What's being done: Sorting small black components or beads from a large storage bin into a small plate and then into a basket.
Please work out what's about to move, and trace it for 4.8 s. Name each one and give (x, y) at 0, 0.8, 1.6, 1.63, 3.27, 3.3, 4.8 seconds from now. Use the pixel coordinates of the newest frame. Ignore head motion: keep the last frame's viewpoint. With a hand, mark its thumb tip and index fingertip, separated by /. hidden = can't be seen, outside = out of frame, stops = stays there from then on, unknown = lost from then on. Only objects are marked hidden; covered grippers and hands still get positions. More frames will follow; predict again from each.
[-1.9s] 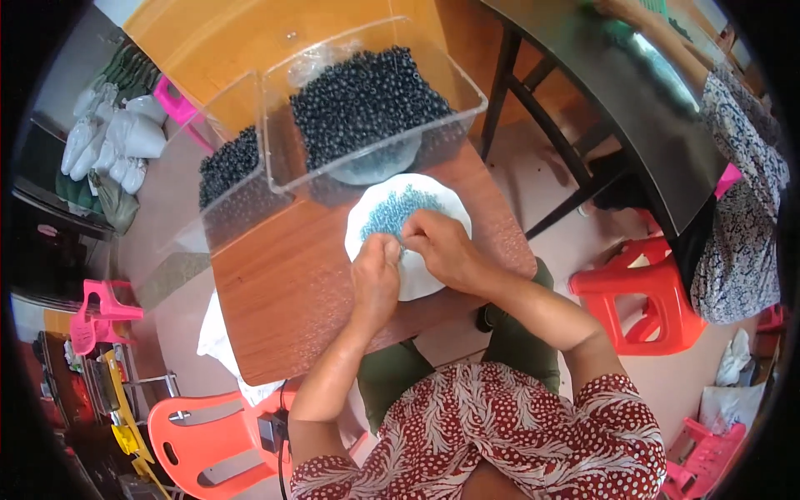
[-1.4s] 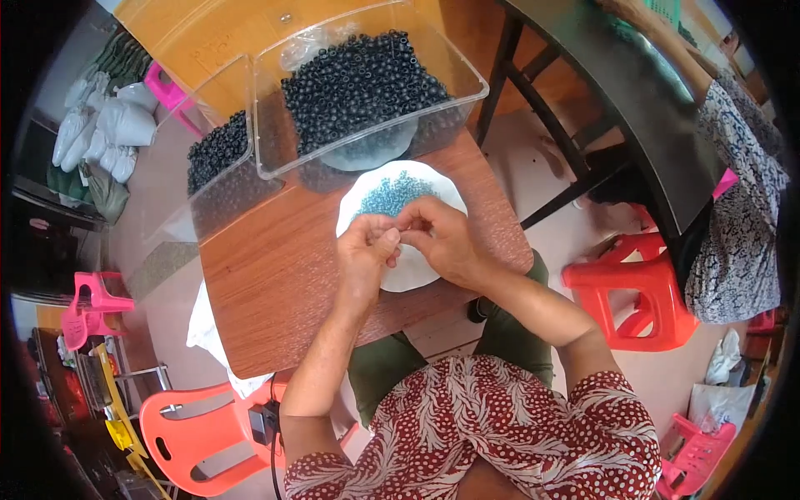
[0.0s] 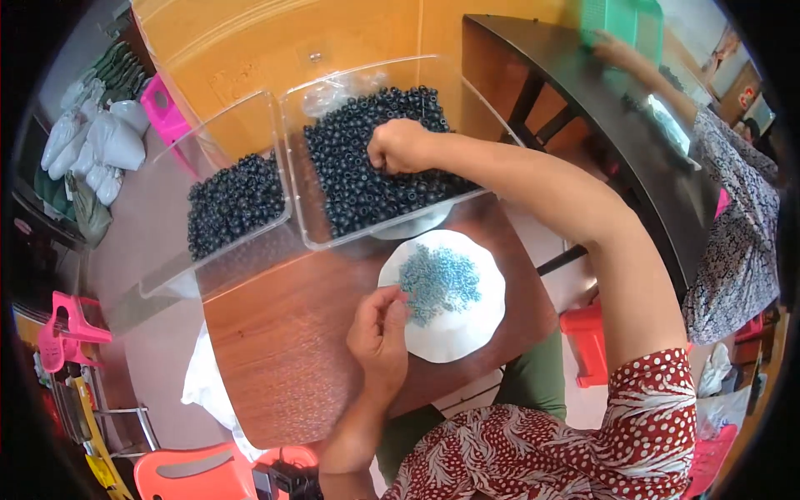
round black plastic bead: hidden (430, 263) (430, 312) (429, 312) (389, 304) (387, 303) (372, 295)
left hand: (399, 305)/(393, 290) (402, 290)/(404, 276) (420, 314)/(427, 304) (419, 312)/(426, 302) (390, 318)/(394, 309) (386, 313)/(391, 303) (363, 301)/(373, 287)
right hand: (387, 165)/(385, 165) (444, 260)/(428, 249) (448, 311)/(436, 304) (447, 310)/(435, 303) (422, 170)/(415, 161) (415, 156)/(412, 153) (447, 314)/(445, 307)

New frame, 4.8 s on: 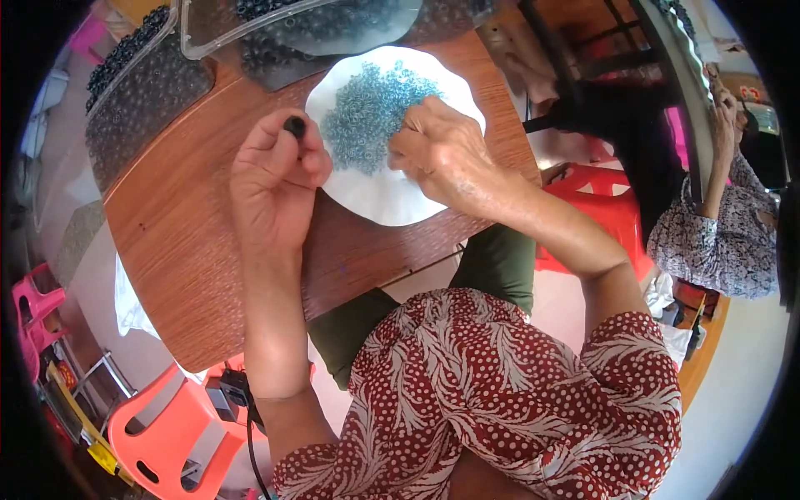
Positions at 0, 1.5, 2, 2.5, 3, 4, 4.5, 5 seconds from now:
round black plastic bead: (295, 126) (345, 145) (352, 145) (356, 154) (350, 133) (326, 149) (334, 144) (328, 135)
left hand: (280, 136)/(297, 115) (338, 152)/(342, 129) (348, 154)/(350, 132) (354, 165)/(353, 144) (345, 141)/(347, 124) (321, 150)/(334, 135) (325, 149)/(335, 135) (320, 139)/(327, 124)
right hand: (406, 161)/(405, 150) (399, 152)/(395, 136) (378, 154)/(376, 140) (374, 154)/(379, 136) (375, 137)/(368, 120) outside outside outside

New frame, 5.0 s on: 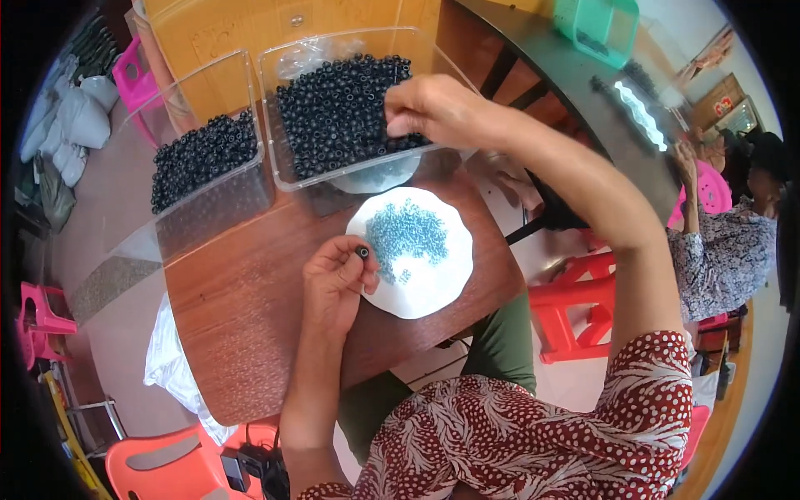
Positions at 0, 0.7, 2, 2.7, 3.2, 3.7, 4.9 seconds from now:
round black plastic bead: (362, 252) (399, 250) (400, 250) (399, 248) (402, 258) (402, 265) hidden
left hand: (357, 255)/(362, 246) (389, 252)/(396, 242) (393, 250)/(398, 242) (395, 252)/(395, 241) (400, 260)/(402, 250) (402, 265)/(403, 257) (178, 157)/(157, 141)
right hand: (398, 129)/(402, 119) (414, 258)/(412, 243) (414, 255)/(408, 244) (411, 254)/(407, 241) (420, 262)/(399, 245) (407, 270)/(404, 261) (410, 267)/(404, 258)

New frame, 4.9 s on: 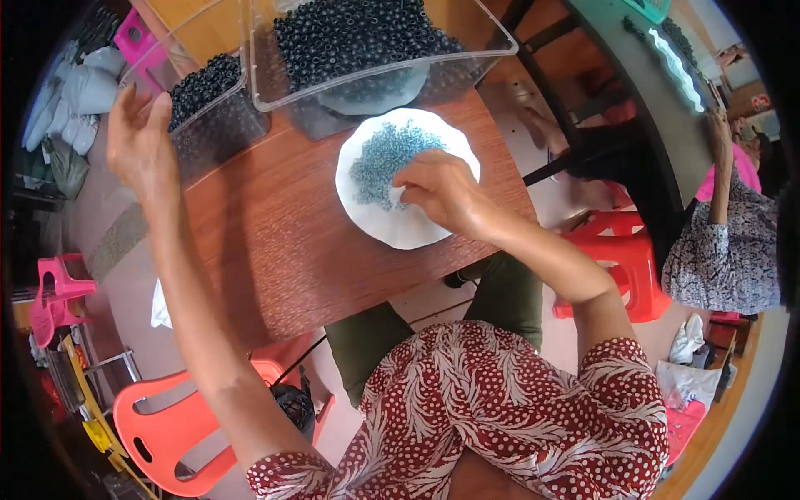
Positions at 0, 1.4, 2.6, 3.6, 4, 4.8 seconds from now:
left hand: (161, 97)/(141, 87) (399, 178)/(397, 161) (403, 193)/(399, 182) (395, 183)/(389, 180) (391, 183)/(391, 186) (303, 62)/(304, 52)
right hand: (409, 195)/(402, 184) (411, 172)/(412, 159) (408, 176)/(407, 166) (405, 190)/(402, 172) (414, 183)/(407, 165) (441, 162)/(441, 153)

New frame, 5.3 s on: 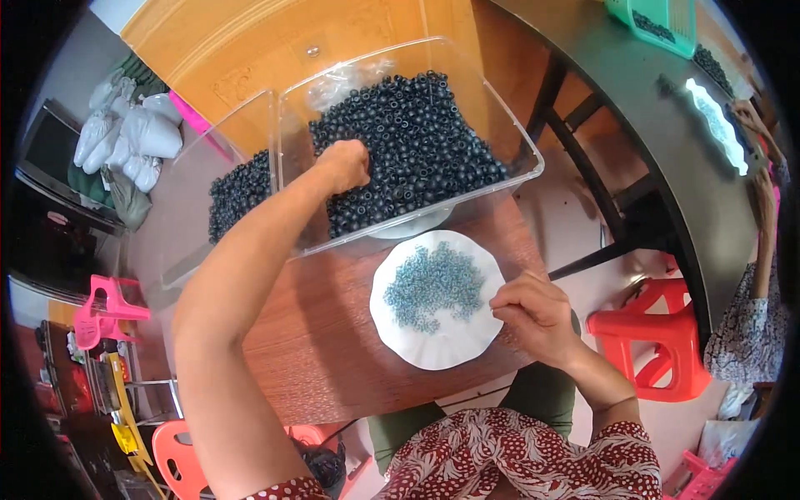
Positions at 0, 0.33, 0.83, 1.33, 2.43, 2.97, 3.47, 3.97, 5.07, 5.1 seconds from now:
round black plastic bead: hidden hidden (356, 195) (412, 312) (414, 295) (422, 295) (427, 305) stops
left hand: (363, 181)/(360, 173) (359, 184)/(356, 175) (351, 199)/(358, 183) (401, 319)/(413, 297) (405, 295)/(419, 286) (417, 298)/(423, 286) (426, 309)/(428, 296) (416, 307)/(425, 300) (417, 318)/(429, 309) (417, 317)/(428, 308)
right hand: (501, 310)/(501, 303) (498, 316)/(500, 309) (492, 328)/(493, 322) (450, 321)/(443, 312) (432, 302)/(427, 294) (424, 310)/(426, 303) (423, 312)/(435, 304) (404, 202)/(411, 203) (457, 115)/(445, 120) (456, 117)/(445, 122)

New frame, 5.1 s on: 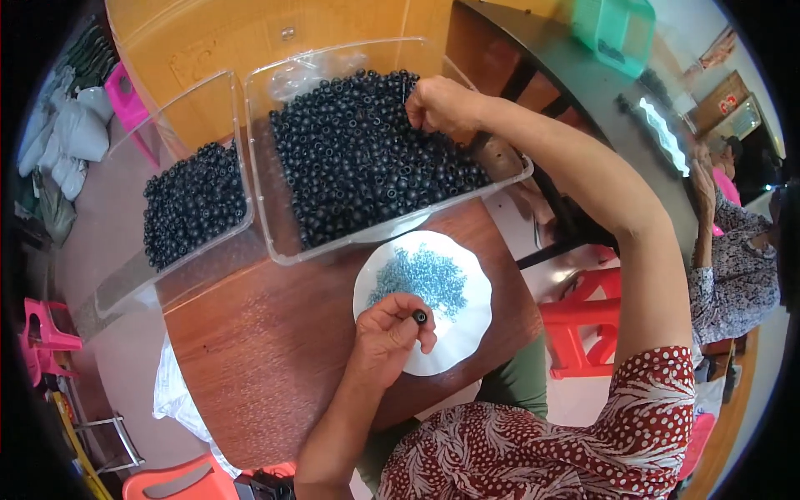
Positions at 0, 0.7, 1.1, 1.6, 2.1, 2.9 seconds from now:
small black plastic insert: hidden hidden hidden hidden (418, 207) (445, 308)
left hand: (417, 325)/(424, 314) (417, 327)/(423, 319) (415, 330)/(425, 318) (418, 326)/(425, 316) (404, 316)/(411, 304) (404, 309)/(411, 299)
right hand: (431, 122)/(419, 126) (394, 145)/(389, 148) (377, 146)/(369, 148) (372, 147)/(368, 149) (426, 207)/(416, 196) (447, 313)/(446, 300)

